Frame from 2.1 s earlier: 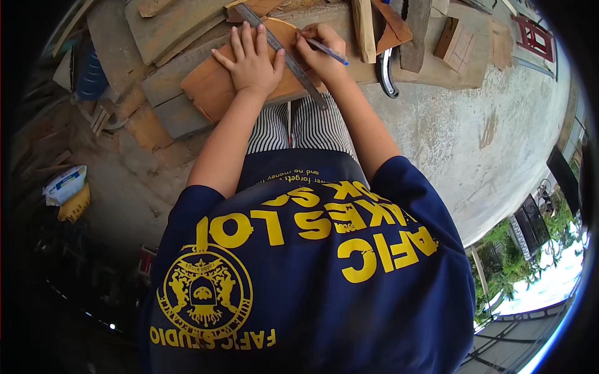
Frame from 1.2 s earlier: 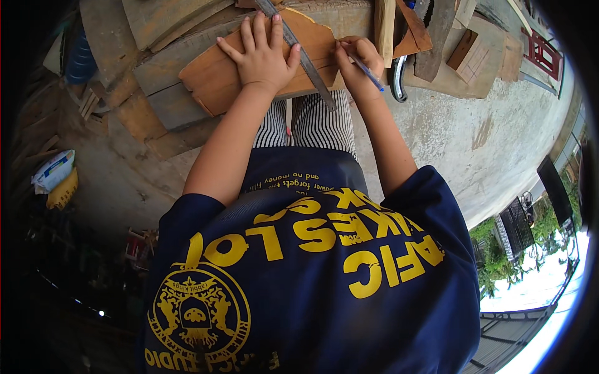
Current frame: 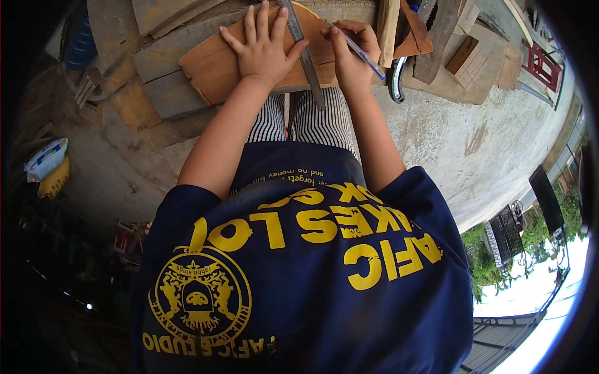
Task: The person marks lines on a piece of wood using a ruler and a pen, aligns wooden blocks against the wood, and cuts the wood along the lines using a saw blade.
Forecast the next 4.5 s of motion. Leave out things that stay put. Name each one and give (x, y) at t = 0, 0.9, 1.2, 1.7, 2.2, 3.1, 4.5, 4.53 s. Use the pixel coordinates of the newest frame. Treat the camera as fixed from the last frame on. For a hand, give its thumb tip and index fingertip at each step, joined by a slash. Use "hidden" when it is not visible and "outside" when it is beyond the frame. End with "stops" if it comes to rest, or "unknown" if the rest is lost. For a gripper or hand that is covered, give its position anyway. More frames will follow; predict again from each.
blue ballpoint pen: (361, 52) (328, 31) (329, 32) (339, 54) (348, 92) (346, 28) (327, 31) (328, 31)
left hand: (307, 46)/(285, 7) (309, 49)/(283, 6) (313, 61)/(283, 9) (312, 61)/(285, 9) unknown
right hand: (333, 31)/(336, 29) (304, 9)/(309, 6) (305, 8)/(309, 5) (314, 40)/(318, 35) (324, 75)/(333, 77) (317, 13)/(319, 9) (308, 13)/(309, 6) (309, 14)/(309, 6)

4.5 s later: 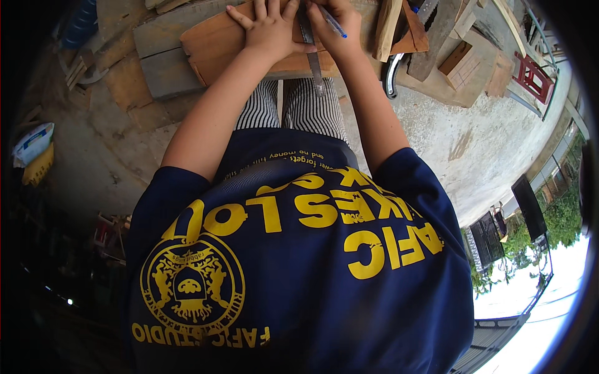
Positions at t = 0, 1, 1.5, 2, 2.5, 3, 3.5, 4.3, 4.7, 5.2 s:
blue ballpoint pen: (331, 21) (334, 14) (339, 17) (349, 31) (332, 21) (335, 21) (340, 29) (343, 11) (345, 2) (338, 9)
right hand: (315, 3)/outside (317, 0)/outside (316, 6)/outside (327, 13)/(330, 9) outside (318, 1)/outside (316, 11)/(320, 8) outside outside outside

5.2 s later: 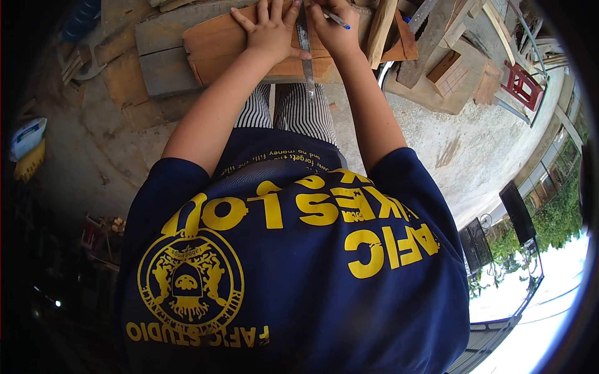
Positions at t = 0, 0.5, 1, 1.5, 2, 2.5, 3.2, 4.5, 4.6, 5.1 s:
orange-brown tapered wooden board: (261, 44) (261, 44) (260, 43) (259, 41) (258, 39) (261, 35) (254, 31) (272, 30) (271, 30) (271, 36)
steel ruler: (304, 44) (305, 44) (304, 41) (304, 39) (303, 37) (356, 24) (308, 34) (363, 40) (353, 30) (207, 35)
blue ballpoint pen: (334, 17) (335, 38) (346, 69) (332, 27) (339, 100) (350, 100) (312, 102) (347, 123) (350, 120) (322, 120)
right hand: (316, 3)/(319, 0) (316, 24)/(319, 20) (323, 58)/(326, 55) (312, 14)/(317, 9) (324, 80)/(331, 75) (335, 85)/(337, 85) (312, 92)/(315, 87) (349, 101)/(353, 93) (347, 96)/(351, 87) (316, 102)/(318, 93)

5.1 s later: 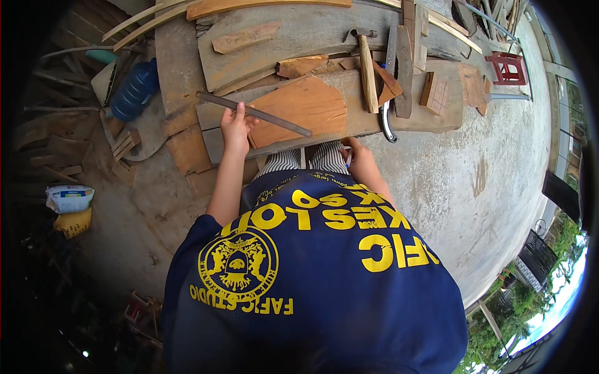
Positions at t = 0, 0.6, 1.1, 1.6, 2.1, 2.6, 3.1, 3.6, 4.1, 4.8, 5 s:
steel ruler: (255, 112) (254, 53) (239, 67) stops
blue ballpoint pen: (349, 159) (372, 159) (374, 119) (358, 114) stops
dark wooden block with marked lines: (434, 93) (434, 93) (434, 93) (434, 93) (431, 97) (438, 89) (316, 93) (314, 92) (320, 89) (342, 91) (342, 90)
left hand: (240, 102)/(243, 105) (230, 70)/(237, 70) (257, 108)/(251, 103) (259, 137)/(249, 129) (253, 143)/(242, 149) (254, 146)/(251, 146) (263, 145)/(259, 139) (260, 147)/(257, 142) (259, 145)/(257, 142) stops
right hand: (342, 150)/(341, 144) (363, 162)/(365, 164) (363, 133)/(368, 133) (426, 100)/(449, 113) (427, 100)/(434, 101) (434, 90)/(451, 90) (321, 105)/(338, 82) (318, 109)/(333, 83) (322, 107)/(338, 83) (345, 105)/(360, 80) (343, 105)/(360, 82)

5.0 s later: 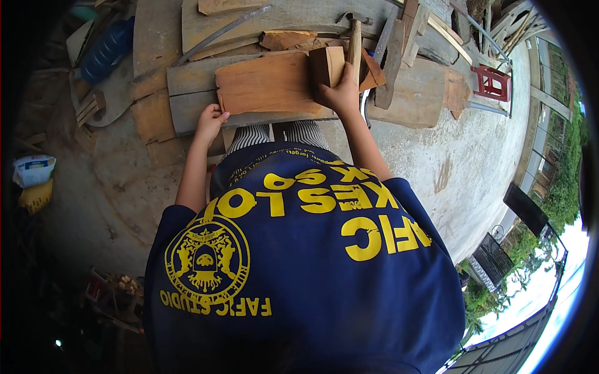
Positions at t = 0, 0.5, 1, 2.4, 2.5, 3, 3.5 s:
orange-brown tapered wooden board: (273, 84) (258, 86) (255, 88) (315, 93) (296, 84) (295, 90) (295, 90)
dark wooden block with marked lines: (326, 70) (307, 64) (301, 65) (373, 120) (366, 116) (345, 109) (349, 135)
light brown wooden block: hidden hidden hidden (290, 60) (290, 60) (290, 60) (310, 57)
left hand: (228, 113)/(224, 109) (219, 115)/(215, 110) (220, 116)/(216, 110) (301, 111)/(300, 93) (267, 102)/(262, 88) (262, 64)/(242, 56) (293, 55)/(257, 41)
right hand: (323, 86)/(344, 65) (300, 89)/(320, 66) (293, 90)/(311, 69) (366, 127)/(384, 118) (359, 123)/(378, 113) (334, 117)/(357, 107) (336, 142)/(360, 132)

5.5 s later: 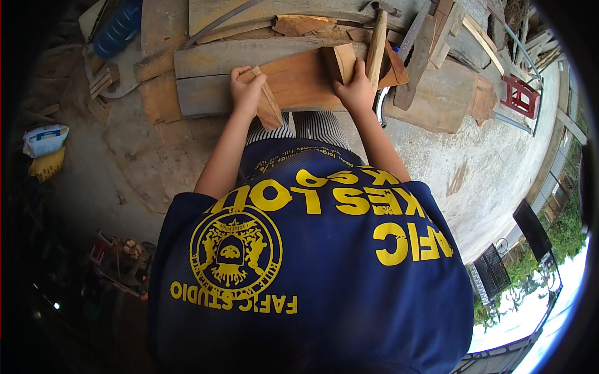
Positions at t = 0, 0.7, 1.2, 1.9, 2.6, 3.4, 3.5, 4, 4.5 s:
dark wooden block with marked lines: (339, 65) (343, 66) (362, 58) (352, 59) (352, 57) (347, 57) (343, 59) (346, 54) (365, 80)
light brown wooden block: (263, 98) (265, 92) (266, 89) (260, 94) (260, 99) (258, 107) (261, 110) (266, 118) (261, 118)
left hand: (264, 75)/(251, 68) (264, 76)/(251, 70) (261, 76)/(249, 70) (262, 76)/(250, 70) (264, 73)/(252, 67) (266, 69)/(253, 64) (267, 69)/(254, 64) (262, 67)/(249, 60) (252, 65)/(241, 57)
right hand: (336, 83)/(356, 63) (341, 83)/(362, 63) (364, 75)/(381, 53) (352, 75)/(368, 53) (351, 72)/(372, 52) (350, 74)/(367, 53) (347, 77)/(363, 55) (346, 73)/(363, 55) (362, 87)/(379, 79)

